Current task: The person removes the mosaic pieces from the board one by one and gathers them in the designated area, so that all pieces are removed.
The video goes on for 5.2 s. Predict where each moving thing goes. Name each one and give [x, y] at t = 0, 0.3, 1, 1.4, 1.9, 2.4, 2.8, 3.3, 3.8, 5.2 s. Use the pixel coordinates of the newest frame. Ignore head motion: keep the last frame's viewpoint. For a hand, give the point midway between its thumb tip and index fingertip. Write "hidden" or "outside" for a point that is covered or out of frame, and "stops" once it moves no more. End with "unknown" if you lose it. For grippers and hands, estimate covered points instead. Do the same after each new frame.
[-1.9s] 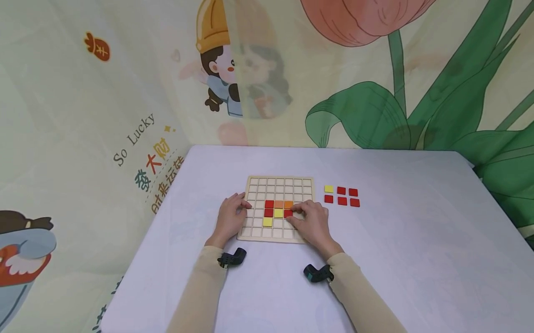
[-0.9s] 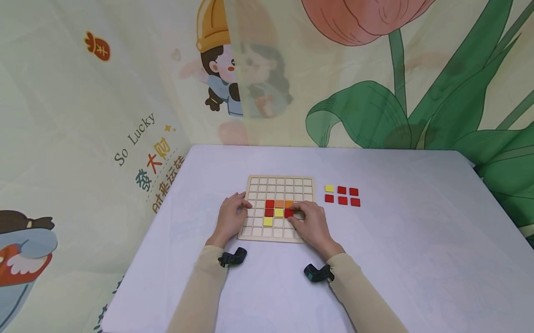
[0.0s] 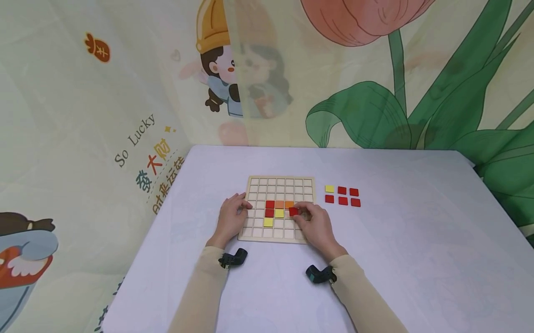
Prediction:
red square mosaic tile: [294, 212] [309, 207] [331, 207] stops
right hand: [292, 212] [308, 208] [331, 206] [331, 209] [331, 210] [332, 210] [333, 208] [332, 209] [317, 209] [280, 220]

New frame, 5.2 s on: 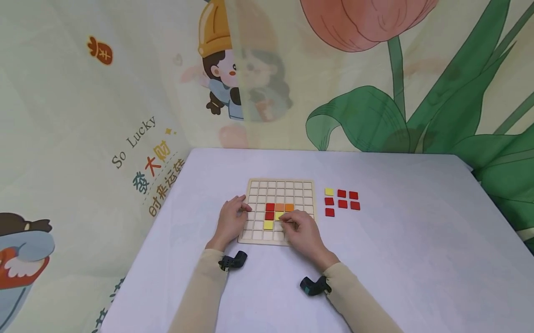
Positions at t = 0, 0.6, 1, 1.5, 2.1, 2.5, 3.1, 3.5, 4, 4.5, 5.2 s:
yellow square mosaic tile: [268, 225] [268, 225] [268, 225] [268, 225] [268, 224] [267, 225] [267, 225] [268, 223] [275, 220] [286, 215] [302, 215]
right hand: [280, 223] [275, 221] [272, 223] [269, 226] [268, 226] [268, 226] [266, 226] [267, 224] [274, 220] [286, 215] [301, 215]

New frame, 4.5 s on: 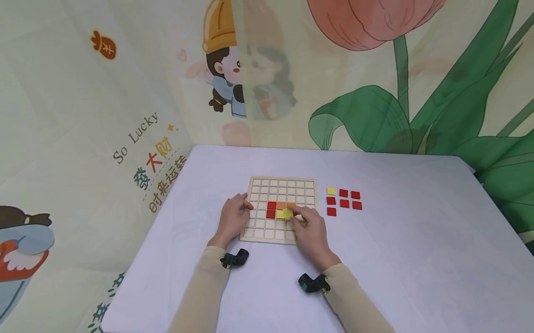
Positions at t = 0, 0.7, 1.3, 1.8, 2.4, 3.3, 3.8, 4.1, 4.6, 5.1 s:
yellow square mosaic tile: [288, 214] [304, 215] [323, 212] [331, 209] [345, 209] [345, 213] stops
right hand: [288, 213] [303, 214] [323, 211] [333, 208] [347, 209] [347, 213] [347, 214] [347, 214] [348, 213] [344, 210]

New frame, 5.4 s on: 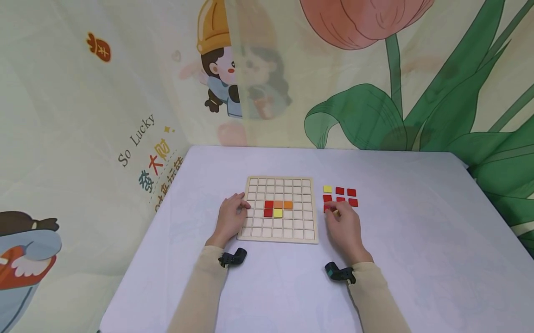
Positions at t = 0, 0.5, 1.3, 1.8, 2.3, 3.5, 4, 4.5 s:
right hand: [325, 208] [303, 215] [293, 218] [292, 211] [290, 207] stops

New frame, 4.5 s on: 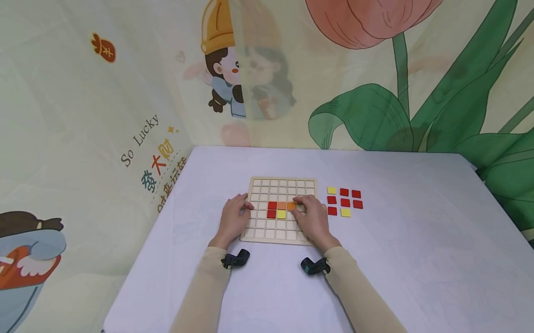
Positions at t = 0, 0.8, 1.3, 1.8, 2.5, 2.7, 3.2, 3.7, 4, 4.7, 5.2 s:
orange square mosaic tile: [291, 206] [292, 207] [291, 207] [291, 206] [294, 203] [295, 204] [307, 203] [310, 210] [315, 215] [334, 215] [351, 214]
right hand: [291, 205] [291, 206] [290, 206] [289, 205] [291, 203] [292, 203] [303, 203] [308, 210] [314, 214] [333, 218] [352, 214]

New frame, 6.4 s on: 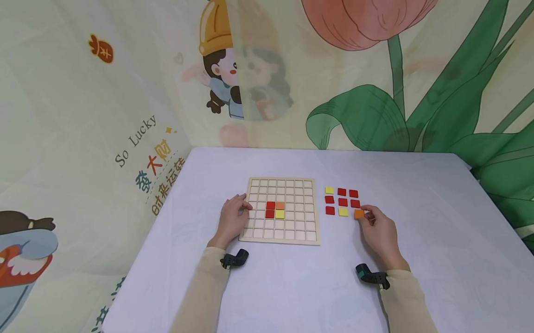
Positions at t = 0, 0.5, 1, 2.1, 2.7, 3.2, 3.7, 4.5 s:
right hand: [361, 213] [361, 214] [360, 215] [361, 214] [338, 214] [323, 215] [303, 219] [285, 215]

